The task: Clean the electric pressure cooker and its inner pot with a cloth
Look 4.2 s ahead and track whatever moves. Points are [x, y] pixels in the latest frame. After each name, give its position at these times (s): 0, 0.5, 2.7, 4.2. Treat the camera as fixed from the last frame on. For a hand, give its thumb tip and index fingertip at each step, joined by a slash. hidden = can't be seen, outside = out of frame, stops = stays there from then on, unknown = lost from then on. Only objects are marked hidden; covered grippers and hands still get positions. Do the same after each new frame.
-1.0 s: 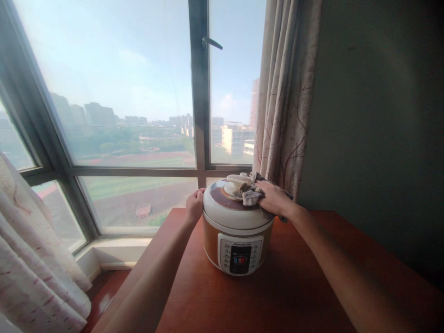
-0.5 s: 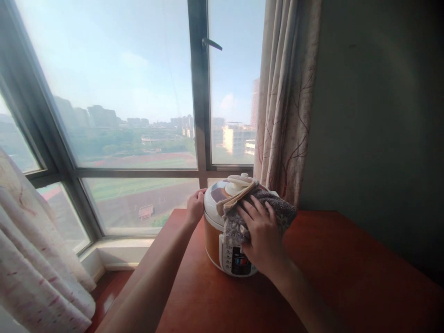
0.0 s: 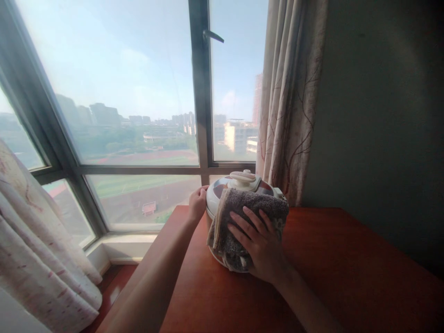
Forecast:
gray-brown cloth: [244, 222] [268, 186] [259, 177] [243, 171]
right hand: [245, 250]/[229, 226] [266, 183]/[261, 181] [250, 171]/[249, 171] [241, 170]/[242, 168]

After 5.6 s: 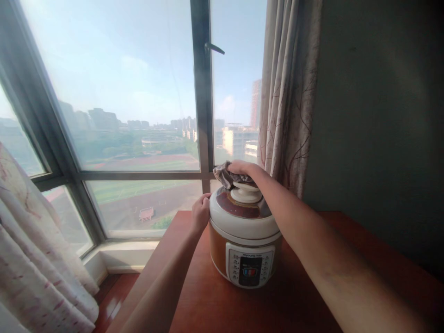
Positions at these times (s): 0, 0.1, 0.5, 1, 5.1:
gray-brown cloth: hidden hidden [221, 180] [257, 175] [295, 244]

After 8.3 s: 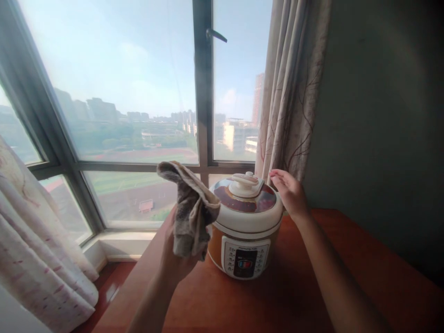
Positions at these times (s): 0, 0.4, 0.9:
gray-brown cloth: [191, 209] [227, 204] [229, 207]
left hand: [208, 234]/[208, 211] [218, 235]/[226, 199] [240, 239]/[253, 206]
right hand: [272, 176]/[268, 172] [250, 174]/[246, 175] [236, 172]/[238, 179]

